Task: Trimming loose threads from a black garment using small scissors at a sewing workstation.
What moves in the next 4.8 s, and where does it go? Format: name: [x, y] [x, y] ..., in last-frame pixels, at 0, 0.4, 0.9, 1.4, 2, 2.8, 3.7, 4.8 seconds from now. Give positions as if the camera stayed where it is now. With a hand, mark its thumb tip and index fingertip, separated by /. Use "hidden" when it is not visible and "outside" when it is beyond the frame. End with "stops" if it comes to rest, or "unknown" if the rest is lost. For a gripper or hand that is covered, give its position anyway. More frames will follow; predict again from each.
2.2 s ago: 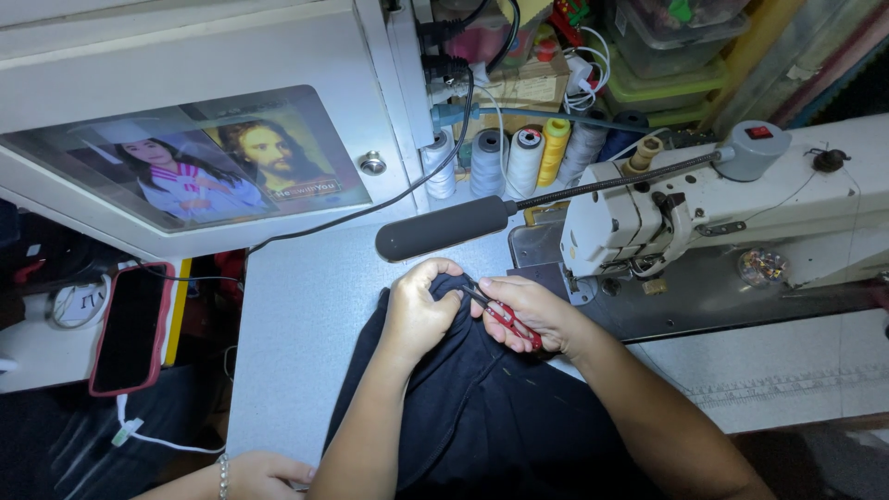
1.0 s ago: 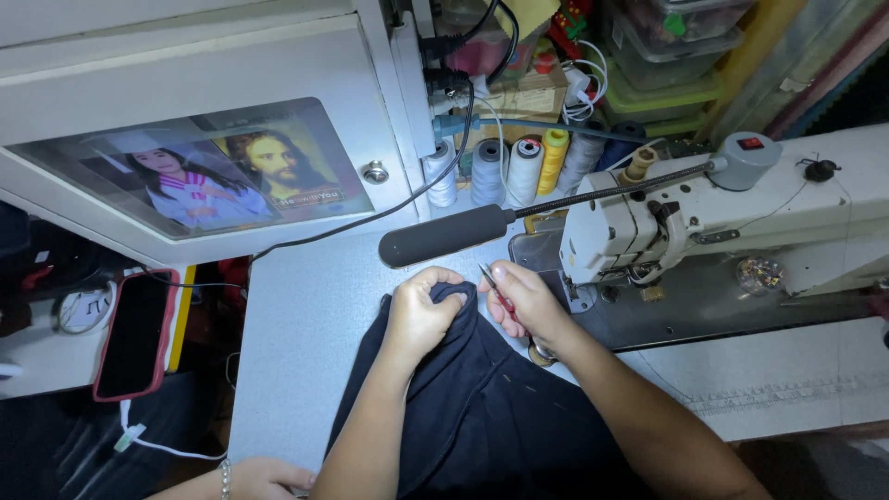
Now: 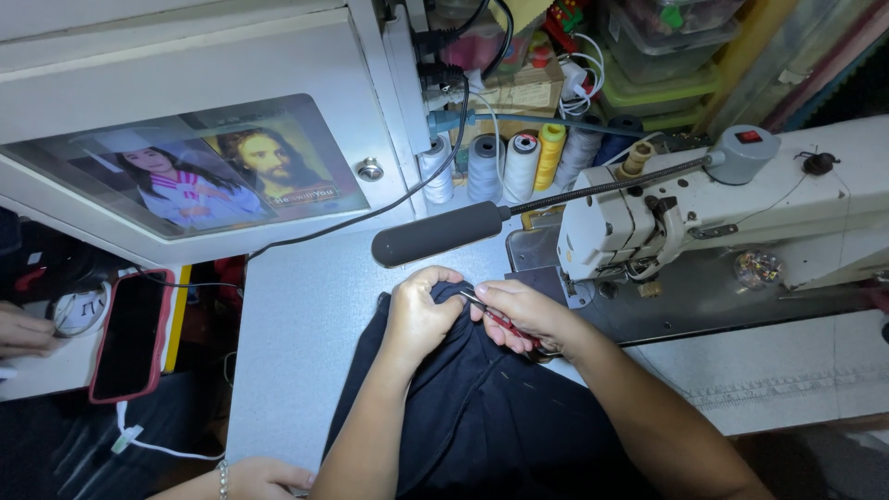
right hand: [478, 289]/[476, 316] [478, 288]/[473, 314] [485, 272]/[476, 296] [487, 283]/[482, 311] [482, 288]/[479, 317] [480, 285]/[474, 312] stops

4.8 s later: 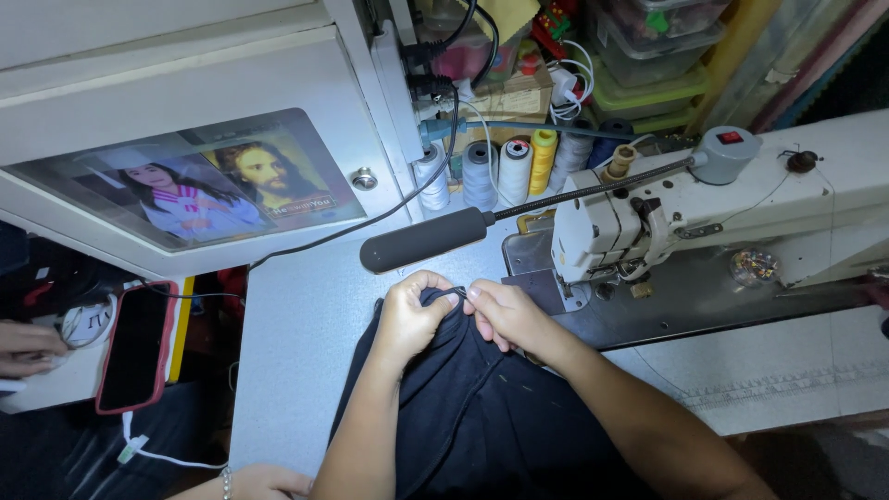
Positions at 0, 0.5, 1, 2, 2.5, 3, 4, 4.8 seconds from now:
small red-handled scissors: [506, 339] [504, 335] [511, 337] [502, 326] [502, 326] [513, 326] [510, 296] [502, 327]
left hand: [454, 297]/[453, 288] [452, 298]/[451, 289] [455, 303]/[455, 293] [453, 301]/[453, 286] [453, 304]/[456, 289] [441, 295]/[453, 272] [470, 311]/[468, 287] [456, 308]/[460, 281]
right hand: [471, 290]/[467, 314] [471, 288]/[463, 313] [469, 294]/[468, 316] [471, 294]/[470, 321] [472, 293]/[469, 320] [471, 292]/[470, 284] [481, 293]/[482, 264] [476, 293]/[480, 331]

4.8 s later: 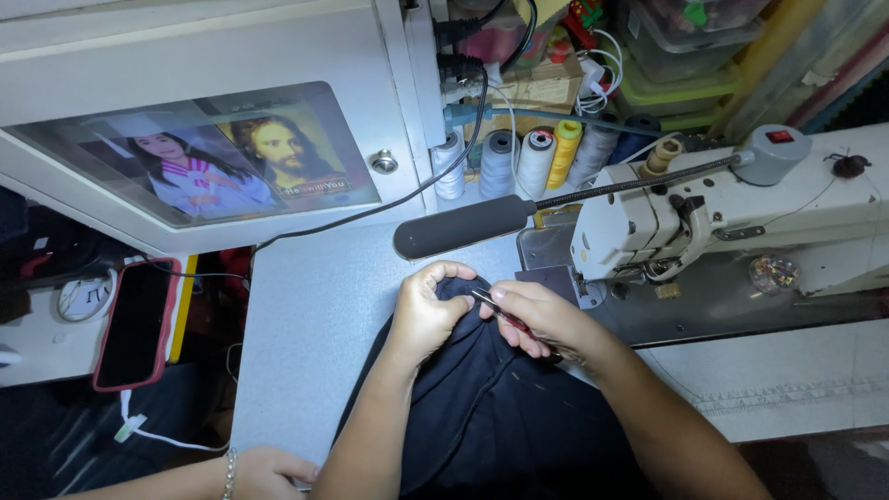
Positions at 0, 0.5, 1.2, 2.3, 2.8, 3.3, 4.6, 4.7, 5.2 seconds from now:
right hand: [491, 287]/[492, 325] [491, 294]/[481, 315] [486, 290]/[478, 313] [480, 294]/[477, 313] [480, 295]/[479, 315] [492, 289]/[488, 315] [486, 290]/[479, 315] stops

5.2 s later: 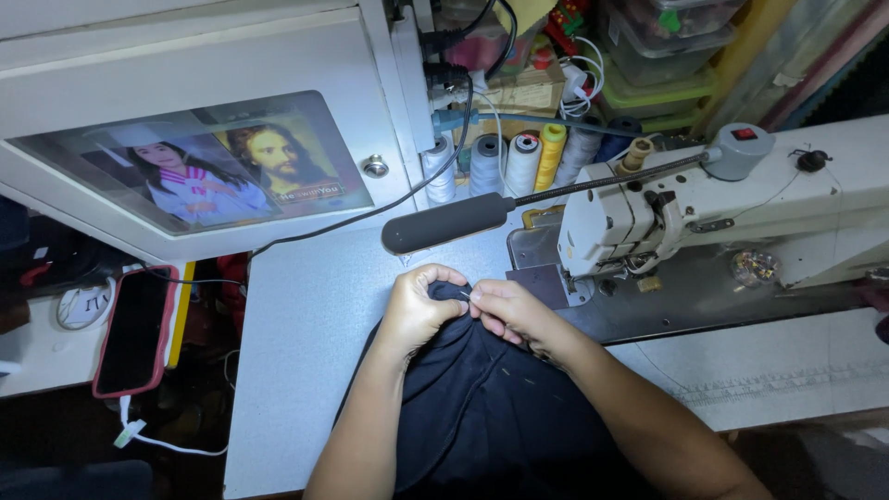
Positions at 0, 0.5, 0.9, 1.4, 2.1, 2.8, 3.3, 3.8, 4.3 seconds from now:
left hand: [466, 309]/[465, 280] [466, 309]/[467, 279] [463, 309]/[467, 275] [452, 304]/[457, 269] [446, 306]/[464, 269] stops

